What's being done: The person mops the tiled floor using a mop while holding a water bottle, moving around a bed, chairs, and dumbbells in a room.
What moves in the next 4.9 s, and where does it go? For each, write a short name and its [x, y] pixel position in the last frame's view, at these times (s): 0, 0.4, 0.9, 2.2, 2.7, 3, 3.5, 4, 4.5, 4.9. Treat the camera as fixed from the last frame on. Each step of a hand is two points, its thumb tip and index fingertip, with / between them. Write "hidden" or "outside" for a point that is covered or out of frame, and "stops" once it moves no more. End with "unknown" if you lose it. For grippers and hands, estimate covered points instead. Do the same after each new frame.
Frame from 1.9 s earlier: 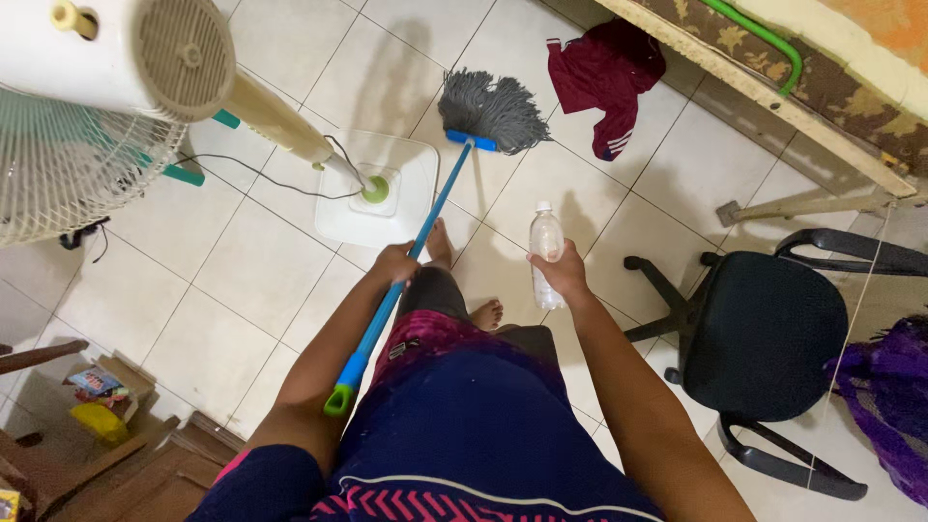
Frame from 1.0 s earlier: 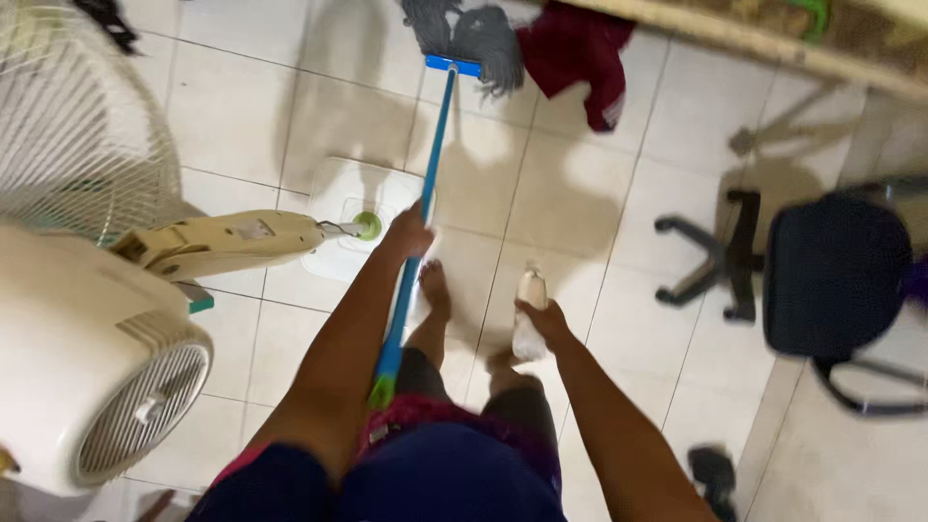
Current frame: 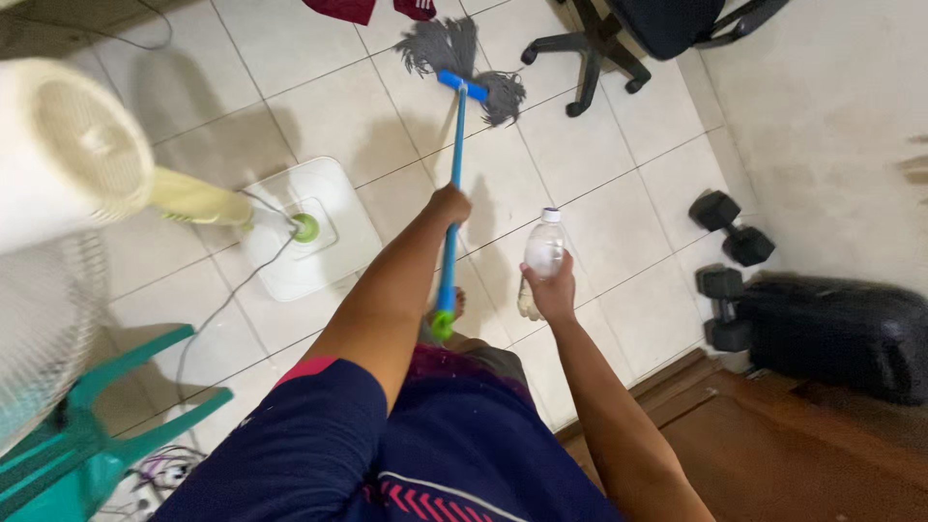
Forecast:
blue-handled mop with gray strings: [457, 171] [366, 310] [469, 272] [515, 392] [457, 492] [548, 497] outside [418, 515] outside outside
clear plastic bottle with white and blue cap: [542, 258] [518, 312] [514, 427] [487, 498] outside outside outside outside outside outside
left hand: [452, 212]/[447, 200] [335, 366]/[338, 339] [458, 298]/[455, 299] [486, 412]/[499, 386] [417, 513]/[420, 493] [521, 517]/[517, 511] outside/[372, 517] outside/[390, 519] outside outside
right hand: [522, 267]/[553, 249] [496, 320]/[532, 308] [492, 432]/[533, 422] [489, 486]/[486, 496] outside outside outside outside outside outside

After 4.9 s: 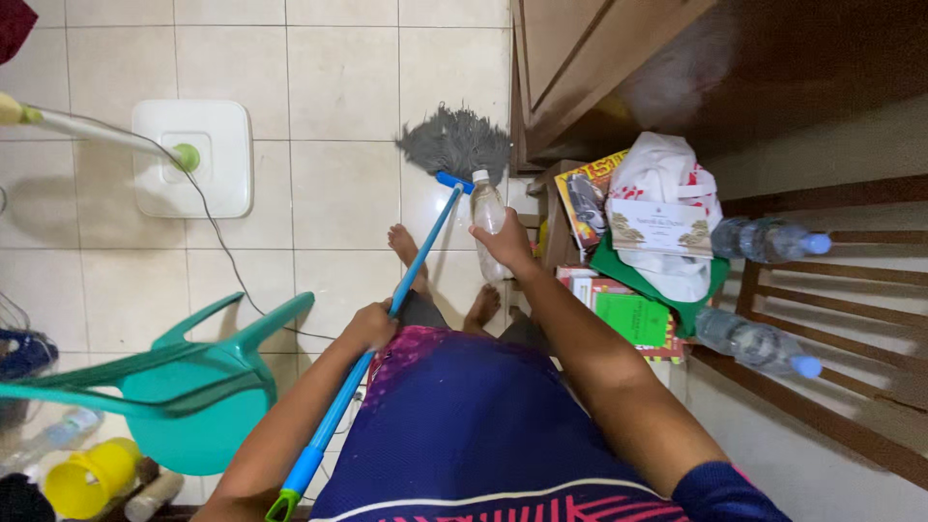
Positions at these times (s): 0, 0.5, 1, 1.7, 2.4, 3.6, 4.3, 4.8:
blue-handled mop with gray strings: [413, 270] [454, 231] [382, 370] [366, 268] [309, 236] [253, 255] [234, 145] [338, 349]
clear plastic bottle with white and blue cap: [490, 222] [500, 245] [475, 255] [451, 261] [399, 199] [305, 148] [313, 149] [344, 184]
left hand: [394, 315]/[396, 302] [453, 273]/[450, 274] [386, 427]/[378, 404] [378, 298]/[379, 297] [319, 260]/[313, 253] [271, 290]/[256, 268] [256, 189]/[233, 167] [370, 384]/[349, 367]
right hand: [471, 229]/[502, 210] [485, 268]/[513, 237] [462, 274]/[488, 242] [443, 282]/[459, 244] [390, 222]/[404, 184] [301, 170]/[309, 133] [306, 171]/[318, 130] [348, 207]/[344, 166]

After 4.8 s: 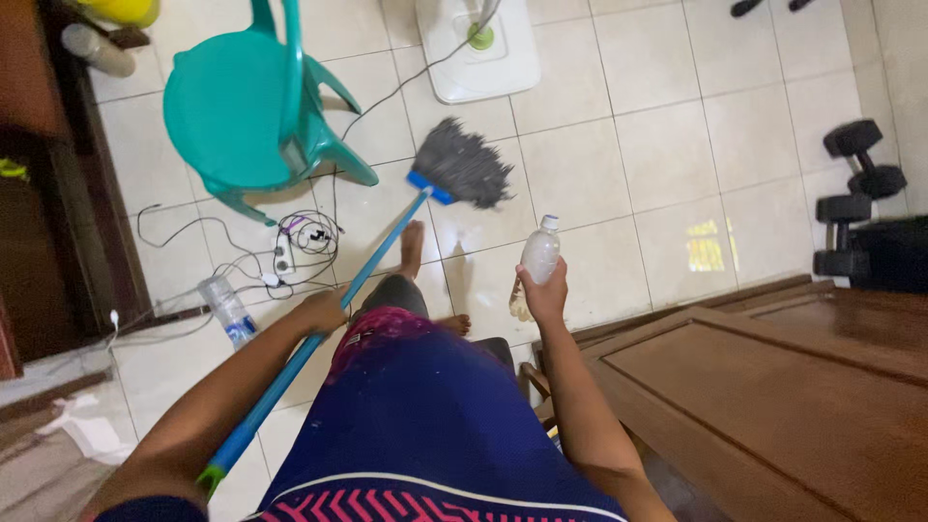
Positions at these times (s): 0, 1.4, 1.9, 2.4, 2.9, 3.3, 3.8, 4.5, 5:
blue-handled mop with gray strings: [367, 270] [369, 268] [350, 320] [391, 337] [382, 331] [317, 323] [448, 304] [364, 356] [356, 365]
clear plastic bottle with white and blue cap: [538, 260] [414, 339] [417, 365] [470, 367] [467, 369] [454, 360] [403, 382] [413, 448] [420, 482]
left hand: [343, 315]/[349, 282] [354, 299]/[348, 300] [326, 358]/[336, 348] [357, 364]/[369, 351] [348, 363]/[369, 336] [273, 344]/[295, 331] [405, 325]/[422, 303] [326, 372]/[351, 351] [315, 387]/[339, 368]
right hand: [520, 268]/[553, 255] [393, 342]/[423, 339] [410, 349]/[416, 358] [455, 365]/[481, 368] [449, 371]/[477, 370] [434, 357]/[461, 361] [388, 372]/[418, 385] [387, 443]/[430, 456] [393, 479]/[438, 488]

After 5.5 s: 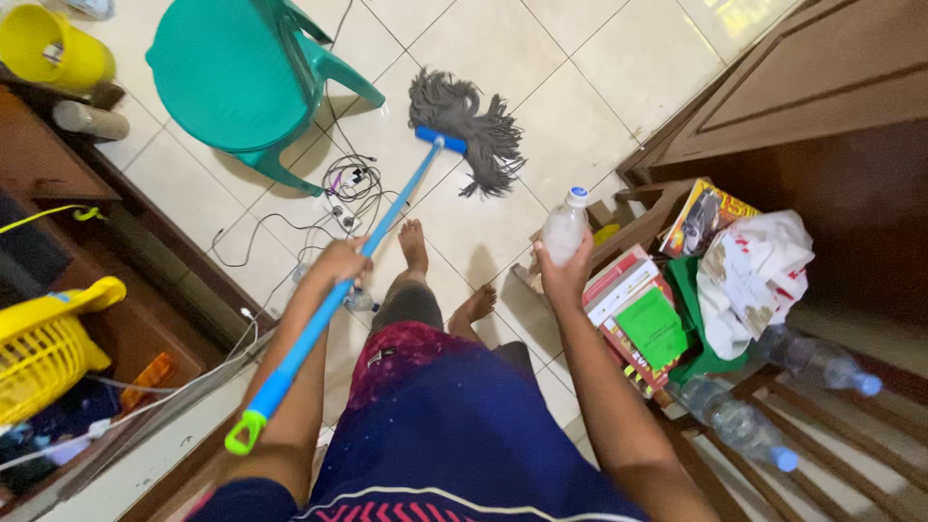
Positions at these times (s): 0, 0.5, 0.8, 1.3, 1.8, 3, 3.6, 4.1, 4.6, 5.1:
blue-handled mop with gray strings: [380, 231] [447, 21] [423, 78] [384, 227] [436, 35] [446, 242] [524, 145] [389, 287] [383, 225] [427, 51]
clear plastic bottle with white and blue cap: [563, 233] [543, 204] [531, 183] [520, 204] [534, 217] [515, 310] [540, 292] [523, 294] [501, 278] [521, 219]
left hand: [369, 267]/[371, 238] [442, 68]/[441, 73] [425, 117]/[421, 119] [374, 273]/[371, 245] [435, 70]/[430, 79] [419, 270]/[429, 242] [506, 171]/[502, 171] [380, 333]/[377, 310] [376, 267]/[377, 246] [426, 89]/[424, 98]
right hand: [536, 243]/[581, 223] [517, 214]/[562, 196] [504, 195]/[553, 170] [498, 222]/[534, 191] [505, 226]/[554, 207] [488, 317]/[533, 305] [511, 294]/[562, 290] [499, 305]/[544, 283] [476, 293]/[517, 268] [492, 230]/[539, 206]

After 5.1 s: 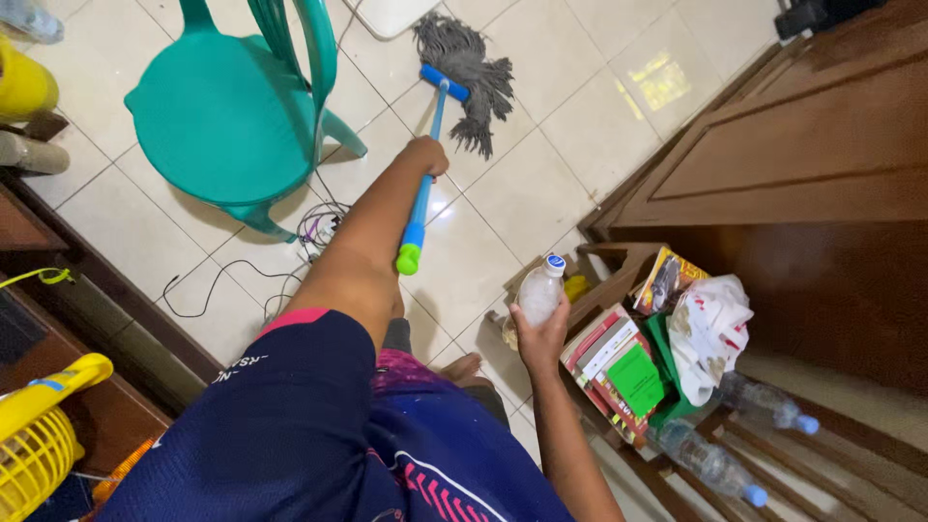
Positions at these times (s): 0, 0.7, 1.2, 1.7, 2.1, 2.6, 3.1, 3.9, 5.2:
blue-handled mop with gray strings: [435, 132] [406, 311] [398, 217] [446, 148] [391, 306] [449, 302] [538, 225] [379, 262] [429, 353]
clear plastic bottle with white and blue cap: [539, 296] [526, 240] [535, 256] [490, 321] [506, 332] [548, 350] [563, 354] [542, 306] [565, 316]
left hand: [432, 164]/[428, 172] [408, 360]/[403, 349] [398, 252]/[392, 240] [447, 177]/[443, 182] [365, 356]/[381, 314] [430, 328]/[441, 298] [529, 244]/[521, 241] [374, 296]/[366, 271] [410, 405]/[413, 368]
right hand: [513, 306]/[555, 285] [509, 261]/[537, 223] [514, 270]/[544, 242] [480, 310]/[480, 316] [493, 331]/[515, 322] [528, 354]/[566, 344] [541, 357]/[581, 351] [519, 313]/[557, 294] [547, 333]/[580, 302]

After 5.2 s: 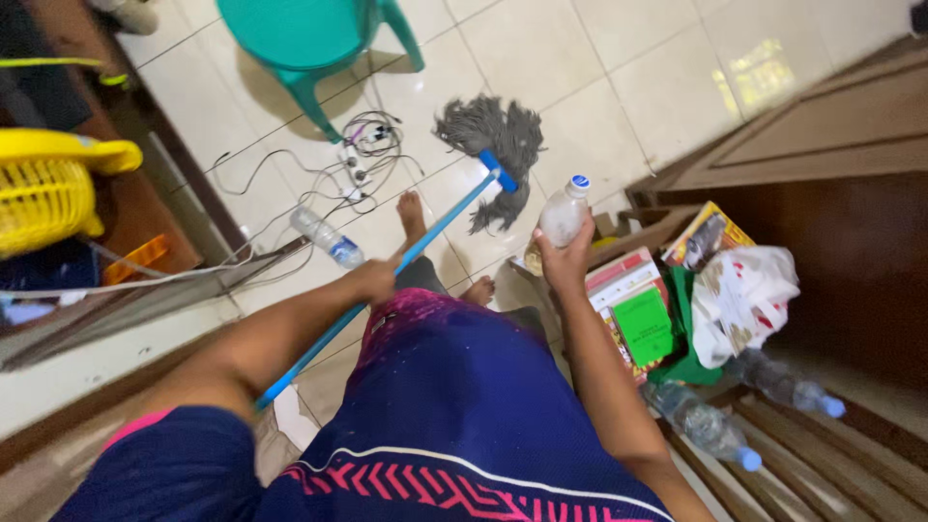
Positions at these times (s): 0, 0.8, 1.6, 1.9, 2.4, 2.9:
blue-handled mop with gray strings: [420, 246] [411, 163] [366, 52] [318, 111] [276, 194] [254, 227]
clear plastic bottle with white and blue cap: [561, 219] [549, 112] outside outside outside outside
left hand: [389, 289]/[402, 258] [394, 191]/[393, 181] [330, 15]/[339, 35] [263, 95]/[276, 102] [207, 212]/[212, 220] [353, 197]/[349, 193]
right hand: [537, 233]/[580, 208] [522, 124]/[572, 97] [464, 22]/outside [413, 23]/outside [334, 18]/outside [325, 2]/outside

